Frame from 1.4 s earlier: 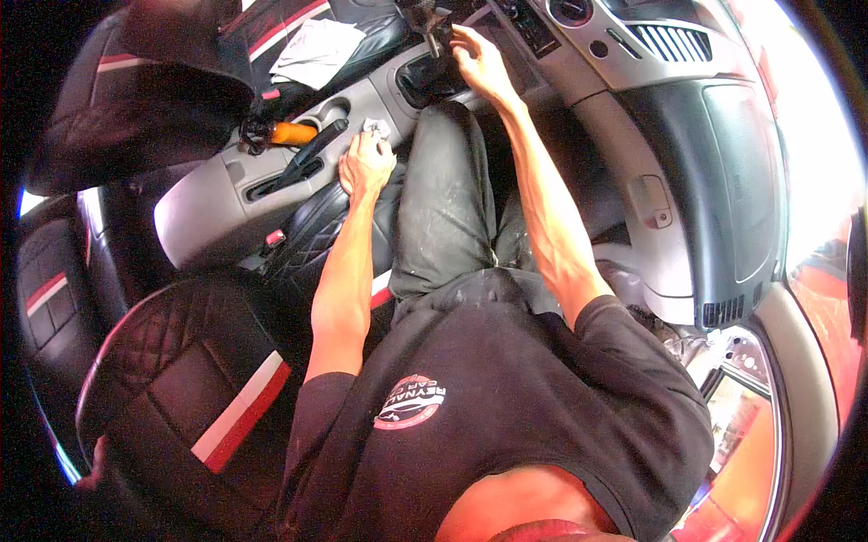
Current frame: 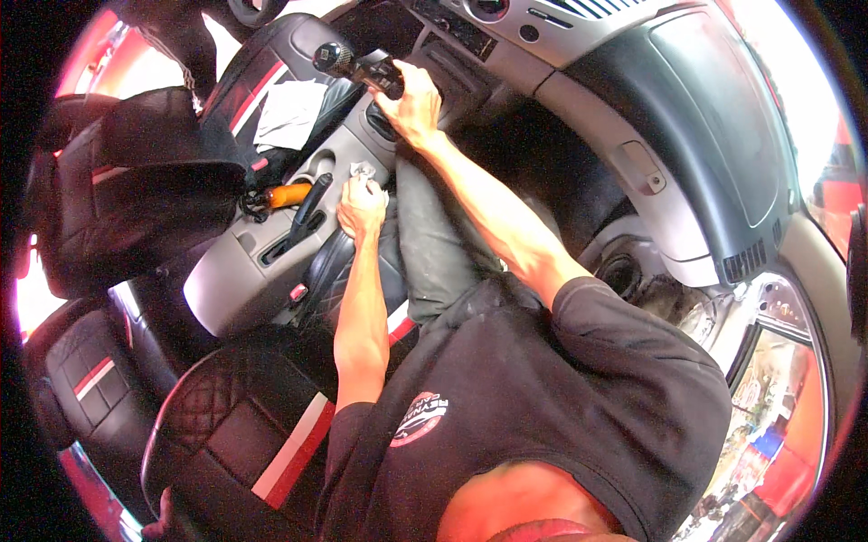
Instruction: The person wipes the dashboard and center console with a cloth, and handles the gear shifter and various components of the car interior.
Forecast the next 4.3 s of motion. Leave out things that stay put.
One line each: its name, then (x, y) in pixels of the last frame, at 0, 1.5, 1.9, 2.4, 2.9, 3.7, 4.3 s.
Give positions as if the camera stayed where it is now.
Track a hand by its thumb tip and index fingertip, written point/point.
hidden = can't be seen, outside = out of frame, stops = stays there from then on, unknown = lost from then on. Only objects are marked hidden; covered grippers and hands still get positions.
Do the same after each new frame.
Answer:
small crumpled white cloth: (362, 171) (362, 170) (368, 167) (373, 161) hidden hidden (357, 36)
black gear shifter with boot: (364, 69) (352, 70) (362, 57) (375, 43) hidden hidden hidden
left hand: (370, 182)/(362, 179) (370, 181)/(359, 177) (376, 176)/(364, 172) (382, 169)/(370, 167) (341, 116)/(316, 114) (333, 23)/(324, 29) (379, 56)/(351, 44)
right hand: (375, 91)/(394, 62) (336, 74)/(335, 45) (362, 61)/(366, 49) (359, 5)/(345, 30) (368, 4)/(352, 23) (353, 32)/(346, 26) (353, 45)/(355, 29)

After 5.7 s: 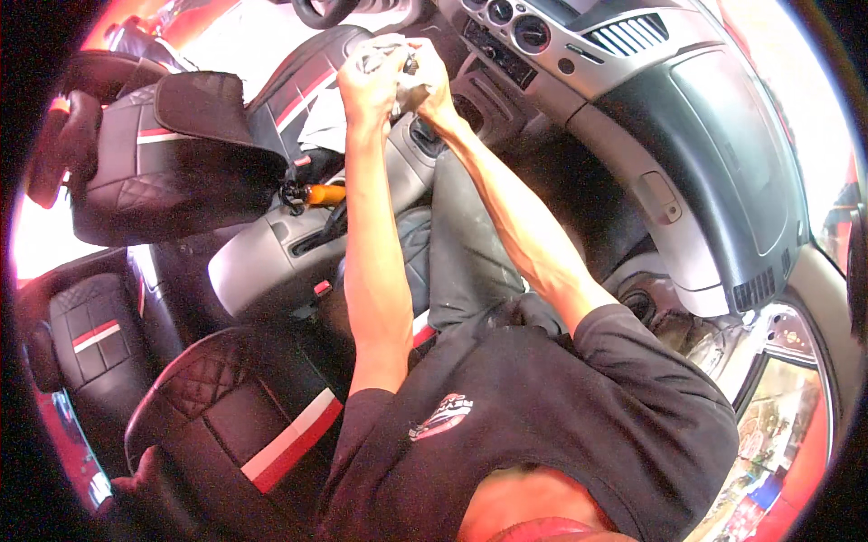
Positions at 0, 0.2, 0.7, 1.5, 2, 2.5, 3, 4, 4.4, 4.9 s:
small crumpled white cloth: (384, 61) (375, 62) (403, 57) (401, 66) (398, 72) (398, 84) (400, 77) (429, 111) stops
black gear shifter with boot: (411, 70) (405, 73) (422, 103) hidden hidden hidden (389, 99) hidden hidden hidden
left hand: (406, 53)/(398, 40) (397, 50)/(388, 42) (419, 54)/(400, 47) (416, 65)/(411, 42) (392, 82)/(422, 70) (384, 98)/(414, 84) (389, 81)/(417, 65) (415, 77)/(406, 73) (422, 91)/(425, 76) (426, 65)/(412, 66)
right hand: (401, 59)/(400, 46) (400, 62)/(395, 52) (398, 62)/(397, 58) (377, 95)/(374, 75) (370, 93)/(388, 87) (370, 100)/(387, 90) (374, 106)/(392, 99) (396, 85)/(404, 85) (385, 98)/(397, 85) (391, 88)/(402, 74)

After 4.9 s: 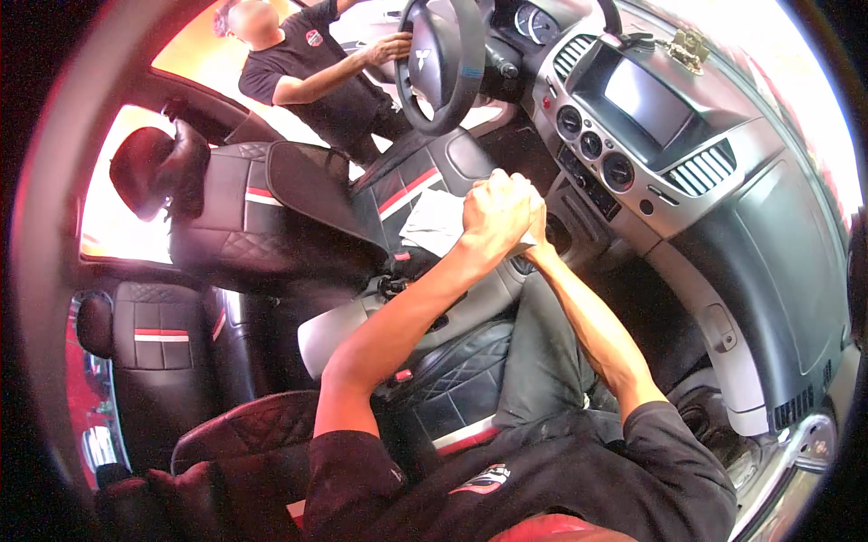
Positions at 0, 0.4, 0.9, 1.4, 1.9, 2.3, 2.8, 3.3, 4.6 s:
small crumpled white cloth: (525, 240) (518, 238) (509, 236) (501, 222) (492, 206) (484, 194) (495, 208) (506, 223) (492, 219)
black gear shifter with boot: hidden hidden (515, 225) (494, 213) (493, 209) (490, 210) (492, 211) (505, 200) (512, 200)
left hand: (524, 193)/(512, 192) (516, 189)/(504, 191) (517, 193)/(505, 188) (491, 168)/(475, 171) (515, 173)/(495, 164) (498, 192)/(488, 174) (498, 177)/(477, 180) (513, 190)/(499, 184) (528, 165)/(511, 167)
right hand: (490, 207)/(501, 193) (491, 200)/(504, 191) (496, 213)/(505, 208) (472, 208)/(486, 195) (474, 199)/(491, 193) (485, 206)/(492, 203) (474, 218)/(489, 203) (494, 213)/(498, 202) (505, 204)/(515, 196)

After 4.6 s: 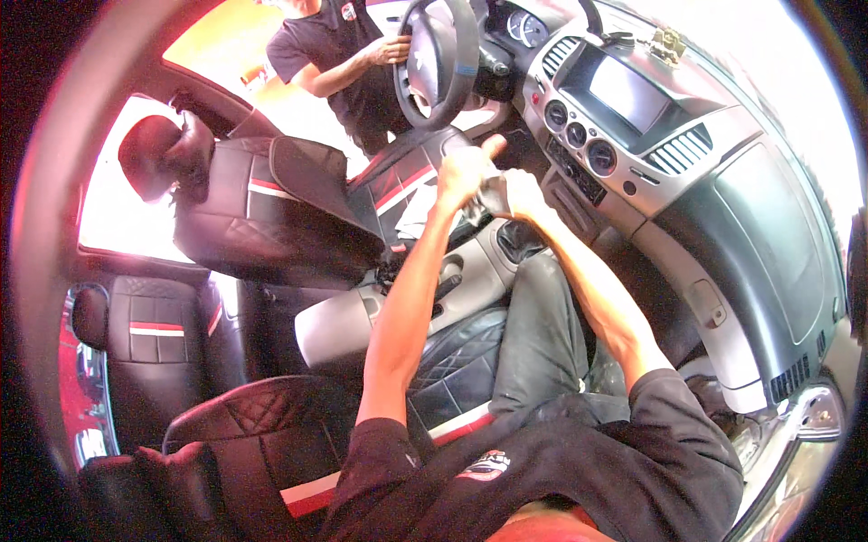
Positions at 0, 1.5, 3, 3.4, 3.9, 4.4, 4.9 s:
black gear shifter with boot: (494, 194) (477, 188) (479, 201) hidden hidden hidden hidden
left hand: (507, 158)/(491, 162) (450, 160)/(470, 177) (498, 153)/(473, 185) (516, 161)/(482, 182) (508, 151)/(478, 179) (519, 156)/(491, 178) (515, 165)/(479, 183)
right hand: (487, 198)/(496, 190) (479, 205)/(492, 197) (472, 211)/(486, 202) (471, 204)/(485, 197) (472, 205)/(485, 199) (480, 212)/(494, 202) (467, 207)/(477, 196)

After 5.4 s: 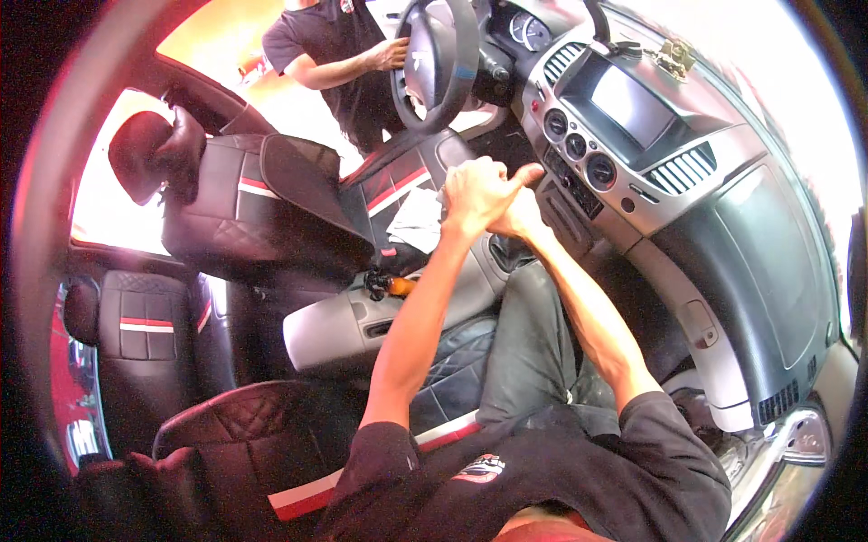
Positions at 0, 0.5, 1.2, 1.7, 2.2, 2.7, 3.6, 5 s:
small crumpled white cloth: hidden hidden (465, 220) (474, 218) (460, 218) (444, 218) hidden hidden
left hand: (537, 171)/(495, 190) (535, 177)/(492, 184) (497, 134)/(488, 175) (505, 140)/(493, 181) (527, 160)/(504, 187) (443, 141)/(441, 152) (489, 153)/(480, 168) (497, 172)/(488, 178)

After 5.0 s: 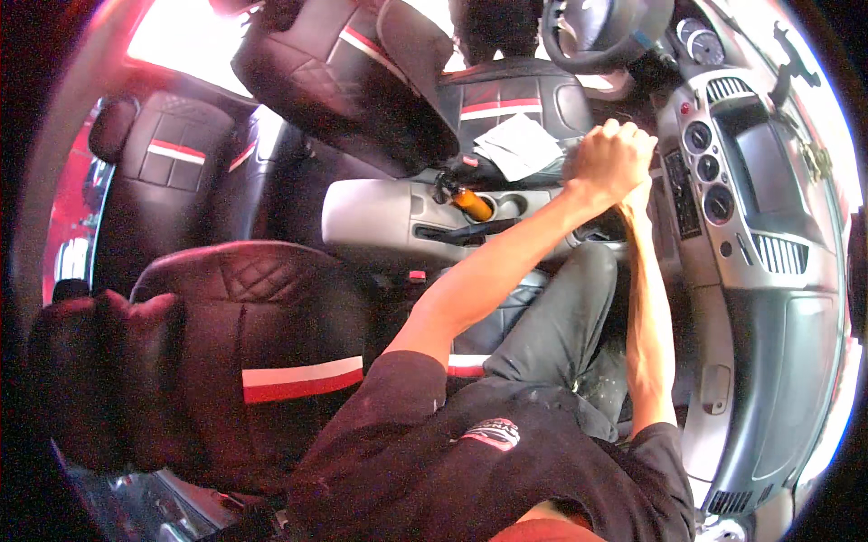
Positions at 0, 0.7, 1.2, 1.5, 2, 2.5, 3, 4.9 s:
small crumpled white cloth: hidden hidden hidden hidden (595, 177) (613, 168) (631, 160) (581, 150)
black gear shifter with boot: hidden hidden hidden hidden (617, 175) (617, 169) (616, 163) (605, 154)
left hand: (652, 149)/(639, 148) (671, 142)/(657, 142) (646, 162)/(641, 149) (657, 158)/(644, 145) (639, 177)/(651, 160) (636, 153)/(624, 144) (647, 168)/(645, 149) (622, 133)/(601, 133)
right hand: (600, 164)/(613, 166) (621, 163)/(639, 166) (620, 167)/(630, 171) (610, 163)/(635, 159) (606, 172)/(622, 170) (603, 168)/(622, 171) (608, 161)/(621, 166) (598, 168)/(615, 170)

